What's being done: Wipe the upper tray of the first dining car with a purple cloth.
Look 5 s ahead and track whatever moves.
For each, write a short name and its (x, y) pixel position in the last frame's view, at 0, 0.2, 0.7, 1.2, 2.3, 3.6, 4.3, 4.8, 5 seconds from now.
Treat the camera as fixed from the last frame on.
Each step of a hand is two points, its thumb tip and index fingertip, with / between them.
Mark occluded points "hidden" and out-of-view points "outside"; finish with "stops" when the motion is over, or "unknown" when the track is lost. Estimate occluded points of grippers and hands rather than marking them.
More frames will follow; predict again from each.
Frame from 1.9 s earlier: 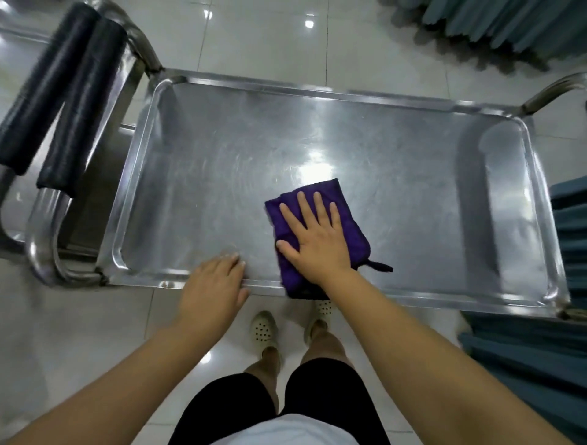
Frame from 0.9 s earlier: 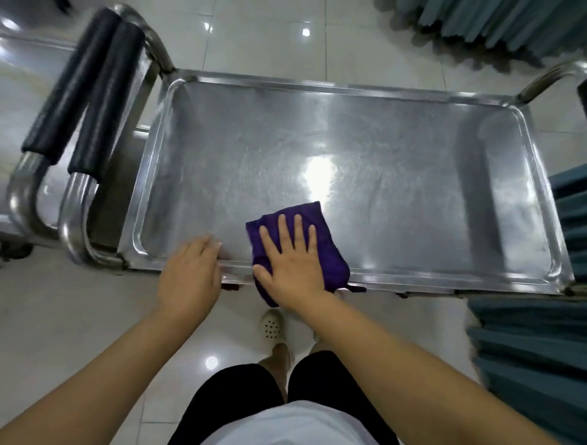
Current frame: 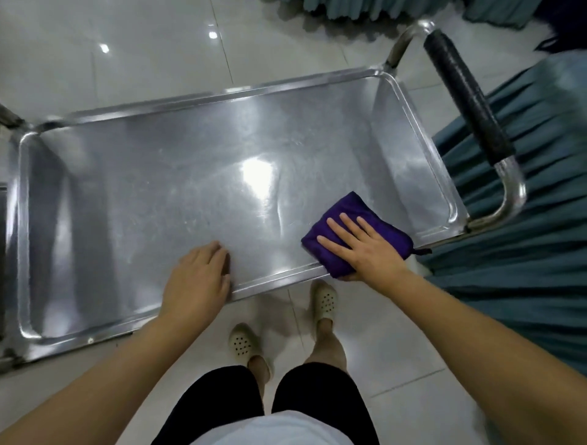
purple cloth: (356, 236) (420, 222) (332, 248) (427, 227) (352, 134) (374, 117) (362, 83) (303, 91) (255, 96)
left hand: (225, 281)/(221, 255) (263, 273)/(244, 235) (254, 269)/(234, 230) (292, 244)/(274, 198) (303, 224)/(287, 172) (284, 182)/(264, 134) (272, 172)/(252, 123) (266, 163)/(248, 122) (216, 149)/(211, 117)
right hand: (344, 281)/(322, 236) (403, 271)/(390, 214) (319, 303)/(303, 252) (395, 243)/(412, 205) (319, 140)/(332, 107) (345, 123)/(354, 94) (331, 77)/(343, 71) (271, 83)/(283, 80) (220, 88)/(237, 86)

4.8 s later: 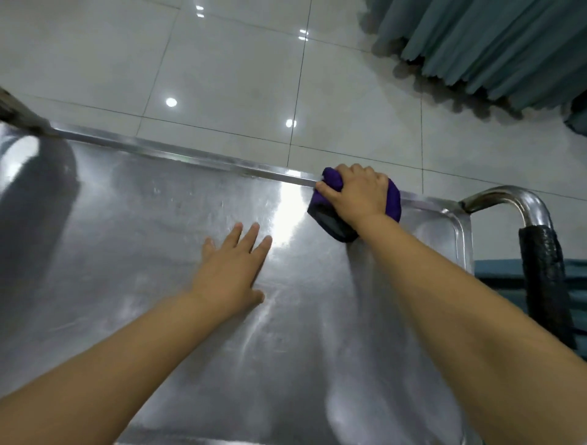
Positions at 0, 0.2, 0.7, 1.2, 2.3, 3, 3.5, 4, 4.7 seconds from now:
purple cloth: (354, 203) (294, 188) (138, 155) (77, 146) (432, 267) (155, 204) (5, 235) (264, 263) (402, 351)
left hand: (268, 290)/(270, 226) (209, 262)/(223, 214) outside outside (237, 365)/(259, 318) outside outside (105, 419)/(138, 357) (143, 428)/(173, 378)
right hand: (319, 182)/(337, 176) (255, 168)/(279, 164) (87, 134)/(129, 133) (15, 125)/(65, 118) (399, 247)/(435, 229) (108, 191)/(150, 161) outside (225, 258)/(247, 218) (370, 323)/(412, 309)

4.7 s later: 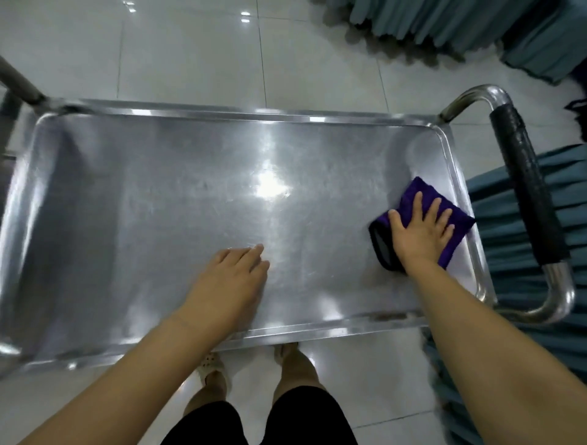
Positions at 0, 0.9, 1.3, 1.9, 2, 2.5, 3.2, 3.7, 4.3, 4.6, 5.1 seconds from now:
purple cloth: (420, 227) (80, 246) (246, 241) (453, 256) (446, 265) (251, 274) (67, 336) (250, 317) (450, 303) (459, 308) (454, 224)
left hand: (240, 317)/(253, 276) (11, 371)/(10, 351) (169, 358)/(171, 337) (299, 347)/(307, 333) (279, 348)/(282, 335) outside outside (120, 348)/(120, 333) (350, 314)/(343, 299) (359, 306)/(344, 271) (358, 300)/(342, 268)
right hand: (392, 212)/(421, 195) (23, 268)/(34, 216) (208, 255)/(213, 211) (422, 247)/(444, 222) (416, 251)/(444, 229) (208, 268)/(244, 233) (32, 389)/(0, 341) (248, 351)/(214, 322) (432, 345)/(428, 295) (423, 335)/(440, 290) (421, 220)/(432, 190)

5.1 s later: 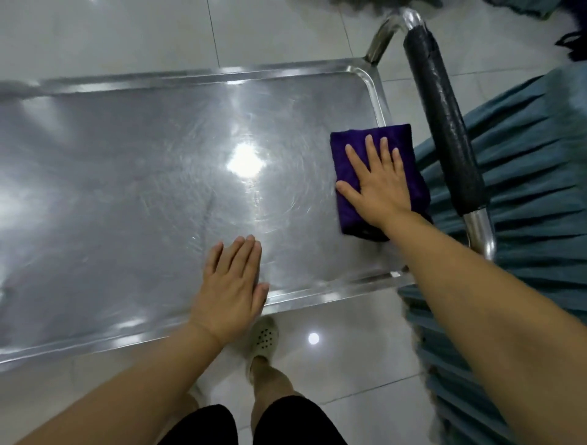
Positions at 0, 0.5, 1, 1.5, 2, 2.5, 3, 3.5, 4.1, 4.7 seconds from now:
purple cloth: (377, 182) (300, 232) (303, 148) (229, 181) (147, 205) (210, 140) (102, 242) (105, 156) outside outside
left hand: (264, 278)/(250, 245) (243, 274)/(232, 244) (161, 268)/(147, 241) (137, 268)/(126, 247) (23, 284)/(12, 263) (23, 283)/(14, 262) outside outside outside outside
right hand: (339, 181)/(352, 145) (264, 252)/(265, 206) (272, 165)/(269, 125) (188, 200)/(190, 154) (119, 238)/(105, 194) (165, 144)/(180, 104) (75, 277)/(52, 232) (52, 162)/(71, 117) outside outside

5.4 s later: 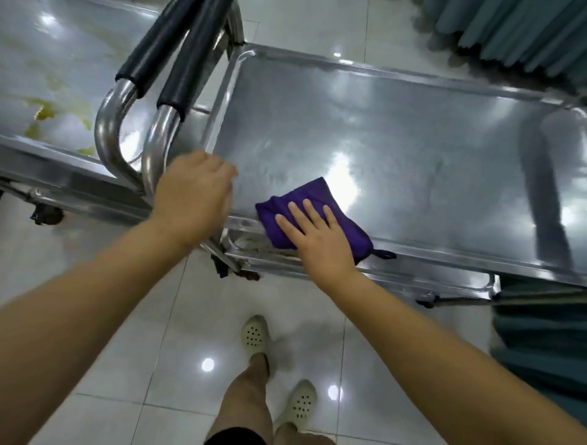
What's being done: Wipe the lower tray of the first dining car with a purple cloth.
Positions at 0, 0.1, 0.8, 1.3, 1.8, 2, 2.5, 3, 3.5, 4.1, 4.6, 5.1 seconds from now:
purple cloth: (314, 220) (336, 233) (281, 283) (253, 257) (259, 200) (259, 196) (264, 244) (274, 204) (277, 246) (291, 217) (299, 229) (311, 225)
left hand: (222, 179)/(224, 177) (257, 231)/(254, 231) (218, 290)/(220, 286) (225, 263)/(229, 256) (241, 260)/(241, 254) (236, 259)/(239, 251) (235, 261)/(239, 255) (236, 259)/(238, 254) (247, 256)/(248, 256) (253, 232)/(258, 227) (251, 235)/(256, 233) (250, 236)/(256, 233)
right hand: (302, 244)/(279, 207) (326, 258)/(302, 220) (277, 279)/(285, 257) (231, 259)/(233, 238) (245, 197)/(244, 181) (244, 194)/(243, 177) (249, 243)/(241, 225) (258, 204)/(255, 186) (263, 245)/(255, 231) (276, 219)/(272, 202) (285, 229)/(279, 213) (296, 224)/(292, 208)

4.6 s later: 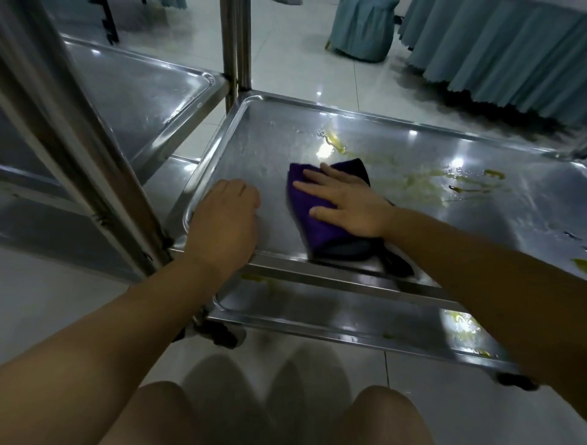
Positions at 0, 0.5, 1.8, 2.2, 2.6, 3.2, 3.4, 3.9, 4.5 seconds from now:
purple cloth: (335, 209) (356, 204) (444, 270) (461, 257) (457, 197) (515, 267) (485, 214) (521, 249) (513, 203)
left hand: (239, 214)/(248, 211) (236, 216)/(249, 212) (338, 235)/(337, 232) (334, 239)/(332, 244) (342, 250)/(341, 251) (457, 243)/(426, 230) (444, 239)/(425, 225) (447, 245)/(428, 235) (498, 246)/(475, 235)
right hand: (309, 209)/(295, 180) (329, 202)/(319, 175) (418, 263)/(413, 225) (435, 249)/(422, 219) (433, 190)/(422, 170) (487, 271)/(463, 242) (463, 215)/(446, 193) (492, 250)/(473, 221) (490, 201)/(478, 179)

